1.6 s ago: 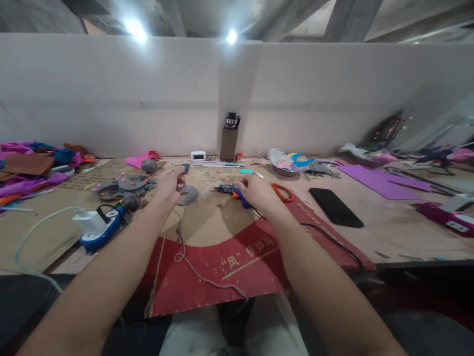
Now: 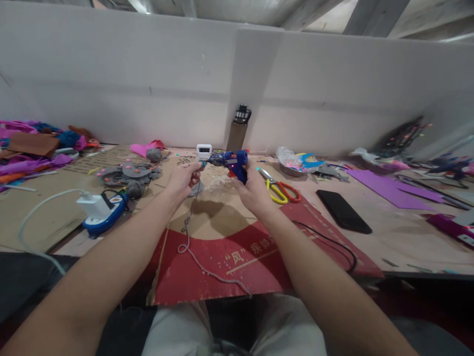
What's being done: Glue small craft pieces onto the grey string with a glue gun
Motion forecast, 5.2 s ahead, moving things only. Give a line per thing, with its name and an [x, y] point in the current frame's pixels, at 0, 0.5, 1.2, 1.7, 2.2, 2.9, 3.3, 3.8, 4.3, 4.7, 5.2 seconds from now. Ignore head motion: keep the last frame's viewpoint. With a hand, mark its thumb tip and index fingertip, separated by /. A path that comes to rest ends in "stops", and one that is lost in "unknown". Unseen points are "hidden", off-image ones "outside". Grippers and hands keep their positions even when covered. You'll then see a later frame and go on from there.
blue hot glue gun: [233, 161] [232, 162] [230, 162] [231, 163] [235, 181] [226, 185] stops
small teal and grey craft piece: [203, 164] [204, 165] [204, 164] [204, 165] [206, 163] [222, 168] [224, 170] stops
grey string: [187, 248] [187, 248] [187, 248] [187, 248] [187, 248] [188, 246] [188, 247] [189, 245] [193, 244] [197, 242] [197, 241]
left hand: [202, 164]/[200, 166] [205, 164]/[202, 167] [204, 163]/[201, 168] [203, 163]/[200, 167] [206, 162]/[204, 165] [220, 169]/[219, 171] [220, 171]/[219, 172] [222, 170]/[220, 173] [224, 171]/[221, 175] [225, 173]/[223, 175] [220, 172]/[219, 176]
right hand: [235, 178]/[235, 160] [234, 179]/[234, 161] [235, 178]/[234, 159] [235, 179]/[233, 161] [239, 186]/[241, 186] [223, 173]/[231, 168] [227, 174]/[232, 171] [229, 171]/[231, 176] [229, 171]/[232, 177] [231, 170]/[234, 176] [228, 172]/[231, 178]

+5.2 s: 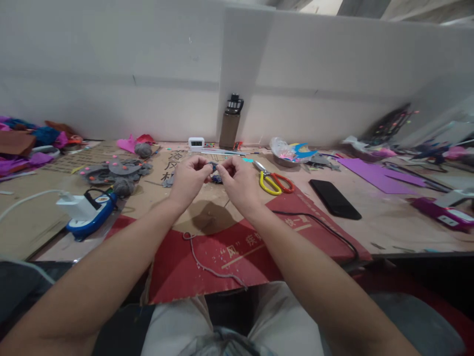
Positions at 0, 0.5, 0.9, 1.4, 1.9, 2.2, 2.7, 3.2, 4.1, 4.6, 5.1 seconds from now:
small teal and grey craft piece: [214, 166] [215, 166] [220, 166] [221, 167] [220, 170] [216, 169] [216, 167] [217, 169] [219, 176] [217, 175] [222, 174]
left hand: [212, 166]/[211, 170] [215, 165]/[214, 169] [220, 166]/[221, 168] [215, 164]/[222, 169] [222, 170]/[221, 174] [217, 169]/[219, 172] [215, 167]/[216, 170] [217, 169]/[217, 173] [219, 178]/[222, 177] [216, 173]/[215, 176] [221, 172]/[219, 178]
right hand: [220, 165]/[223, 172] [221, 165]/[224, 171] [226, 162]/[228, 167] [227, 161]/[228, 167] [224, 164]/[225, 170] [219, 168]/[221, 173] [222, 167]/[223, 171] [222, 167]/[224, 167] [223, 174]/[225, 178] [220, 173]/[219, 175] [228, 173]/[228, 176]

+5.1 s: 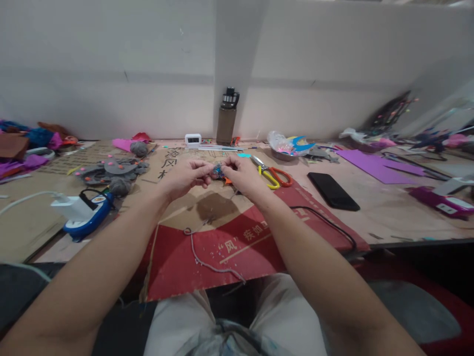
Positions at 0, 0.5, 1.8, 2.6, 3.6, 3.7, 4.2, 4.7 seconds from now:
blue hot glue gun: [224, 178] [224, 178] [224, 178] [224, 170] [216, 151] stops
small teal and grey craft piece: [218, 170] [217, 173] [128, 127] [183, 140] [187, 146] stops
grey string: [191, 234] [192, 234] [200, 223] [183, 231] stops
left hand: [216, 168]/[215, 174] [216, 175]/[216, 175] [134, 131]/[130, 128] [180, 143]/[181, 143] [188, 148]/[188, 150] stops
right hand: [223, 169]/[224, 172] [221, 171]/[221, 175] [218, 172]/[223, 185] [228, 179]/[230, 176] [220, 169]/[216, 162] stops

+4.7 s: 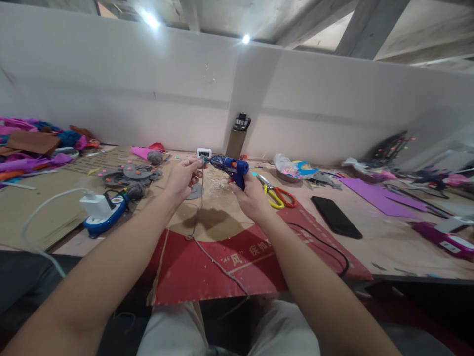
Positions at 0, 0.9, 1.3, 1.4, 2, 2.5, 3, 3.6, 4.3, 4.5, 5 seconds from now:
blue hot glue gun: [234, 167] [233, 168] [238, 169] [236, 176] [229, 188] stops
small teal and grey craft piece: [204, 160] [204, 161] [204, 160] [209, 160] [216, 170] [226, 174] [226, 175] [228, 177] [225, 174] stops
grey string: [193, 237] [193, 237] [193, 237] [192, 236] [194, 236] [196, 237] [208, 239] stops
left hand: [205, 161]/[203, 163] [206, 161]/[203, 164] [205, 162]/[204, 161] [208, 164]/[208, 163] [214, 172]/[217, 171] [227, 175]/[224, 173] [228, 176]/[227, 175] [232, 177]/[231, 177] [226, 173]/[225, 176] stops
right hand: [232, 184]/[229, 176] [231, 184]/[229, 178] [235, 183]/[237, 178] [236, 188]/[239, 185] [215, 176]/[223, 173] [231, 171]/[231, 177] [232, 173]/[231, 177] [232, 172]/[233, 179] [229, 173]/[229, 181] stops

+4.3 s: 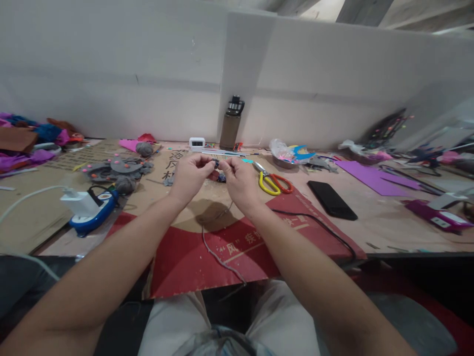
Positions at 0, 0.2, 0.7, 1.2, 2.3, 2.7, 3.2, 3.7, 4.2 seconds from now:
small teal and grey craft piece: [216, 163] [215, 162] [216, 163] [218, 166] [219, 175] [218, 173] [221, 175] [215, 171] [199, 156]
left hand: [218, 162]/[217, 165] [216, 161]/[214, 164] [216, 162]/[215, 165] [219, 164]/[217, 167] [216, 176]/[220, 176] [217, 172]/[216, 173] [221, 172]/[220, 179] [215, 172]/[216, 174] [200, 157]/[201, 158]
right hand: [221, 162]/[221, 171] [220, 165]/[221, 172] [220, 164]/[220, 173] [221, 164]/[224, 167] [221, 173]/[220, 176] [223, 170]/[220, 172] [225, 171]/[226, 175] [222, 170]/[221, 173] [211, 181]/[207, 187]

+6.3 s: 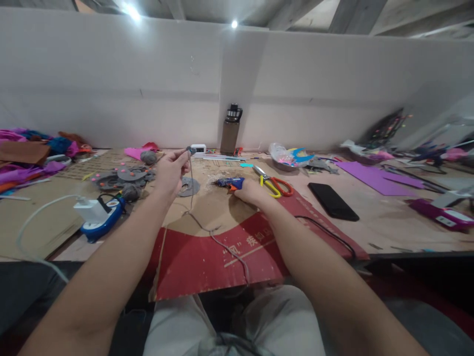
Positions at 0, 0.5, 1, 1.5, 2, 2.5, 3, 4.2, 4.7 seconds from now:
blue hot glue gun: [231, 184] [231, 155] [226, 160] [224, 161] [224, 161] [232, 158] [231, 183] [224, 181] [224, 181]
small teal and grey craft piece: [190, 150] [195, 155] [196, 156] [197, 156] [198, 157] [195, 156] [202, 159] [221, 169] [221, 170]
left hand: [191, 152]/[189, 153] [194, 158]/[191, 161] [197, 158]/[194, 162] [197, 159]/[193, 163] [199, 159]/[194, 164] [196, 158]/[190, 162] [202, 160]/[200, 162] [221, 174]/[222, 170] [221, 171]/[217, 171]
right hand: [236, 192]/[237, 190] [227, 173]/[225, 164] [223, 177]/[221, 169] [224, 177]/[221, 169] [224, 177]/[220, 170] [229, 173]/[229, 166] [234, 181]/[241, 182] [226, 166]/[227, 172] [225, 166]/[226, 174]

